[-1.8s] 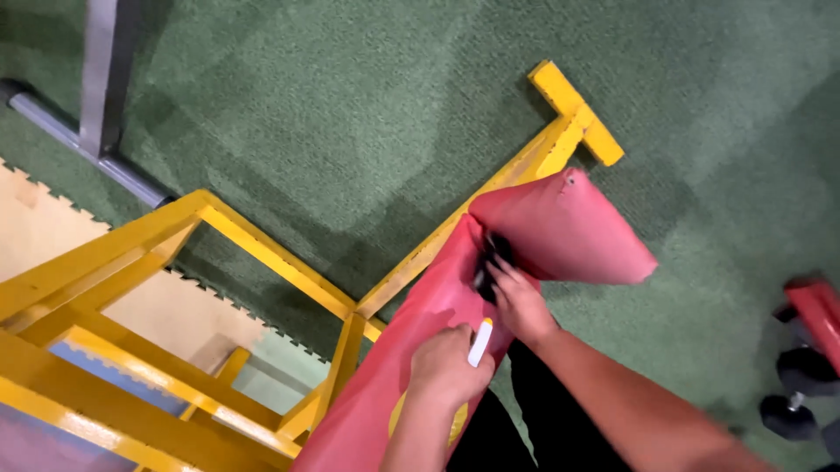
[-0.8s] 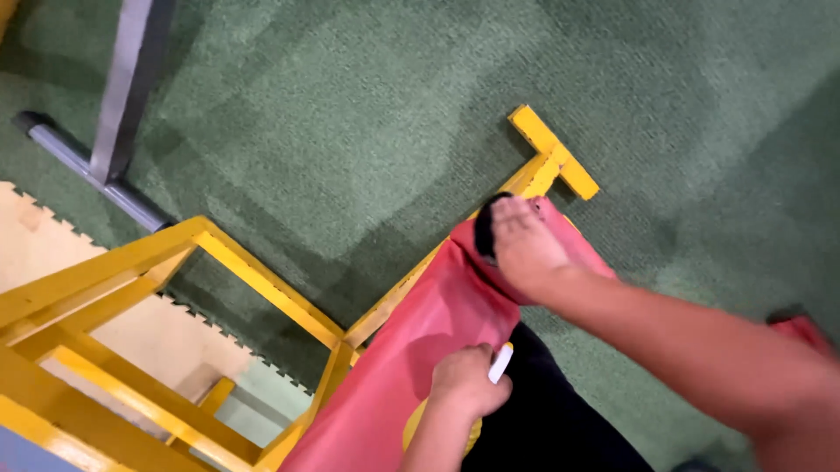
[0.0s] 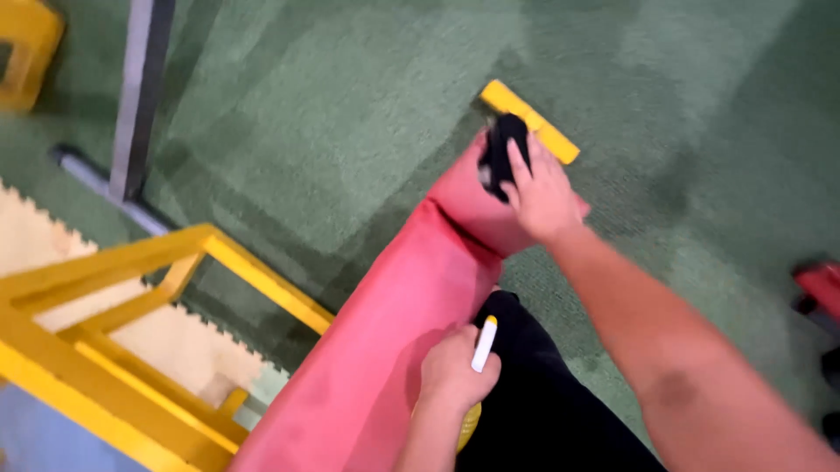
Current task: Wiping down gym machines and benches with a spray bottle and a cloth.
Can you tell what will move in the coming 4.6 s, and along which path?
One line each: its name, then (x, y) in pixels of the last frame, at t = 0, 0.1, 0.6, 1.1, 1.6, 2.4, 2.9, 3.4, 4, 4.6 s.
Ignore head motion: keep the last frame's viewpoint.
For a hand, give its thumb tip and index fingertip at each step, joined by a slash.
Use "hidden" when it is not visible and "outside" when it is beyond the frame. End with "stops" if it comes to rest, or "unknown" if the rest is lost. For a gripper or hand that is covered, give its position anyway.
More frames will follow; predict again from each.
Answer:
yellow spray bottle with white trigger head: (471, 387) (486, 374) (639, 322) outside hidden hidden hidden hidden hidden hidden
black cleaning cloth: (504, 155) (566, 189) (689, 314) outside hidden hidden hidden hidden hidden hidden
left hand: (489, 357)/(478, 346) (505, 342)/(493, 331) (658, 321)/(661, 290) outside unknown
right hand: (507, 188)/(514, 141) (568, 210)/(577, 174) (699, 323)/(693, 312) unknown

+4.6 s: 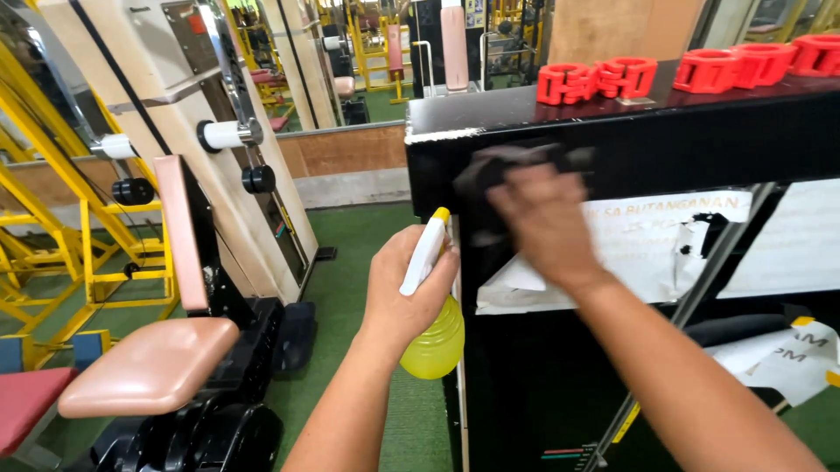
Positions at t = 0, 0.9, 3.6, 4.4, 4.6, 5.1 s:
yellow spray bottle with white trigger head: (429, 302) (550, 293) (738, 245) outside outside (798, 264)
black cleaning cloth: (514, 177) (788, 104) hidden hidden outside outside
left hand: (453, 253)/(444, 246) (576, 243)/(567, 240) (761, 218)/(754, 204) outside outside (827, 232)/(811, 225)
right hand: (519, 220)/(502, 191) (718, 150)/(746, 104) outside outside outside outside

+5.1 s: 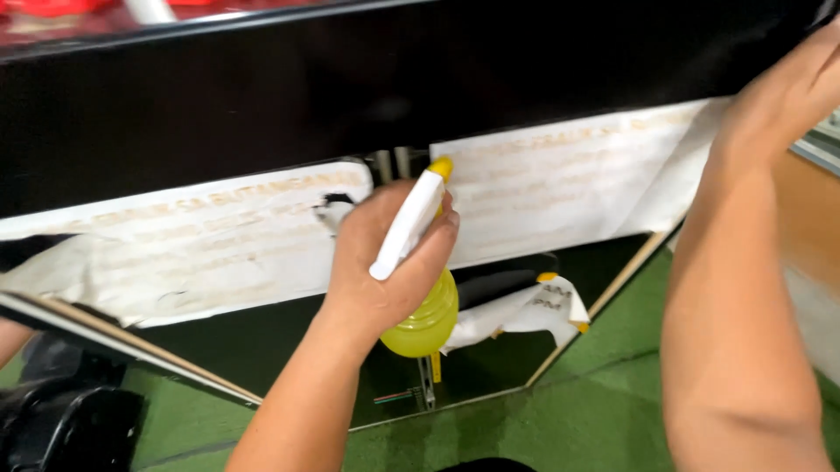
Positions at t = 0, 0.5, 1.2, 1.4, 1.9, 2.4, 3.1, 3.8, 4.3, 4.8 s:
yellow spray bottle with white trigger head: (417, 269) (187, 325) outside outside outside (114, 469) (197, 410) (275, 409) (349, 417) (360, 447)
black cleaning cloth: (807, 29) (300, 100) (55, 280) (139, 325) (59, 283) (206, 319) (307, 301) (385, 293) (429, 325) (395, 318)
left hand: (450, 225)/(447, 210) (208, 275)/(212, 257) outside outside (14, 434)/(20, 421) (121, 415)/(125, 407) (212, 372)/(214, 358) (291, 369)/(292, 355) (360, 374)/(359, 362) (368, 408)/(361, 391)
right hand: (831, 26)/(810, 18) (272, 150)/(267, 70) (79, 323)/(37, 305) (148, 360)/(112, 350) (90, 322)/(55, 304) (228, 354)/(205, 342) (314, 335)/(292, 315) (397, 322)/(370, 306) (452, 344)/(423, 330) (415, 335)/(394, 325)

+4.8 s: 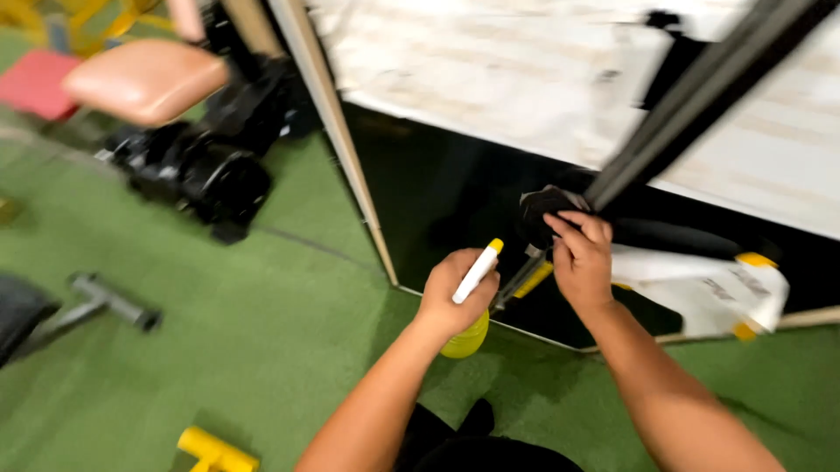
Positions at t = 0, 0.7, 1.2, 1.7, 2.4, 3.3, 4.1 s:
yellow spray bottle with white trigger head: (469, 304) (259, 276) (169, 252) (142, 185) (133, 137) (107, 111) (113, 63)
black cleaning cloth: (549, 215) (284, 221) (205, 202) (203, 155) (207, 119) (160, 100) (166, 99)
left hand: (493, 278)/(491, 260) (272, 245)/(261, 235) (181, 221)/(168, 213) (148, 160)/(139, 156) (137, 114)/(135, 116) (125, 100)/(133, 101) (131, 60)/(133, 62)
right hand: (558, 242)/(545, 221) (299, 220)/(285, 209) (207, 197)/(207, 186) (203, 144)/(204, 143) (206, 109)/(207, 111) (152, 112)/(151, 102) (141, 106)/(144, 100)

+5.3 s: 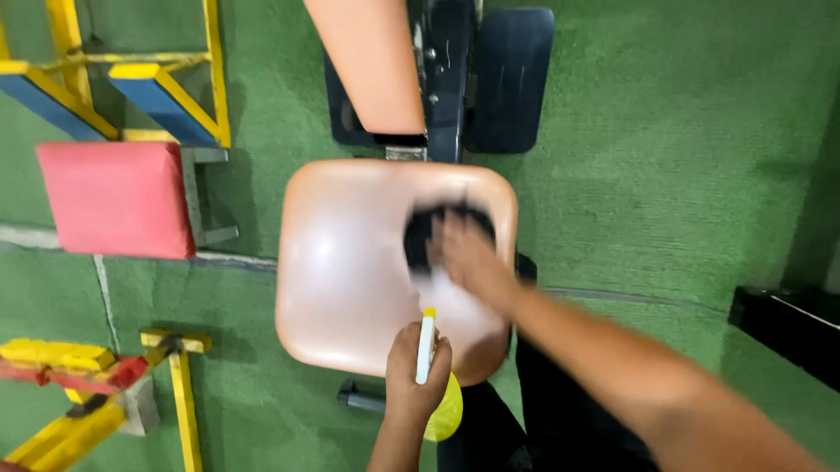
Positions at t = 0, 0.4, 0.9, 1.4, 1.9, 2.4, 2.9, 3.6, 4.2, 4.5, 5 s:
yellow spray bottle with white trigger head: (434, 380) (385, 410) (368, 461) (414, 441) (444, 399) (455, 342) (457, 366) (398, 455) outside outside outside
black cleaning cloth: (446, 236) (442, 251) (433, 376) (464, 318) (484, 197) (474, 269) (511, 209) (512, 245) (422, 376) (356, 347) (433, 378)
left hand: (441, 341)/(433, 338) (402, 377)/(392, 370) (389, 430)/(385, 414) (435, 412)/(432, 402) (465, 363)/(459, 354) (470, 310)/(463, 298) (473, 332)/(466, 322) (419, 419)/(411, 411) (369, 457)/(363, 443) (372, 457)/(366, 449) (385, 453)/(379, 444)
right hand: (447, 272)/(434, 254) (446, 278)/(429, 258) (435, 402)/(419, 380) (449, 351)/(451, 316) (468, 220)/(479, 188) (462, 311)/(456, 274) (497, 228)/(513, 203) (500, 259)/(506, 244) (443, 413)/(422, 379) (366, 380)/(338, 356) (460, 399)/(431, 394)

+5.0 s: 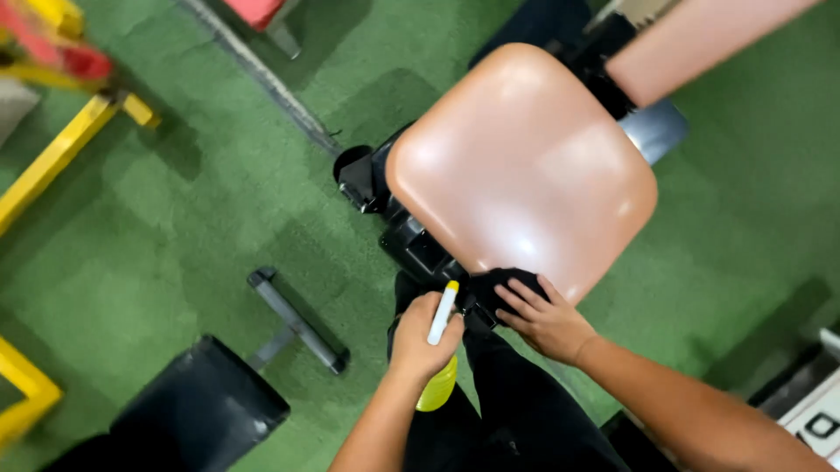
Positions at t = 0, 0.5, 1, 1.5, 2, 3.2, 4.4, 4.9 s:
yellow spray bottle with white trigger head: (437, 354) (454, 364) (428, 377) (455, 382) (528, 350) (500, 373) (514, 274) (522, 217)
black cleaning cloth: (505, 294) (436, 222) (546, 285) (465, 228) (495, 193) (437, 190) (463, 98) (467, 121)
left hand: (457, 317)/(448, 307) (466, 323)/(456, 319) (445, 340)/(437, 329) (468, 342)/(459, 334) (522, 309)/(511, 304) (489, 331)/(478, 329) (507, 229)/(494, 233) (510, 178)/(495, 182)
right hand: (517, 325)/(493, 305) (450, 264)/(433, 246) (547, 329)/(542, 297) (449, 268)/(421, 253) (472, 225)/(453, 193) (445, 246)/(438, 229) (430, 98)/(447, 98) (448, 148)/(432, 115)

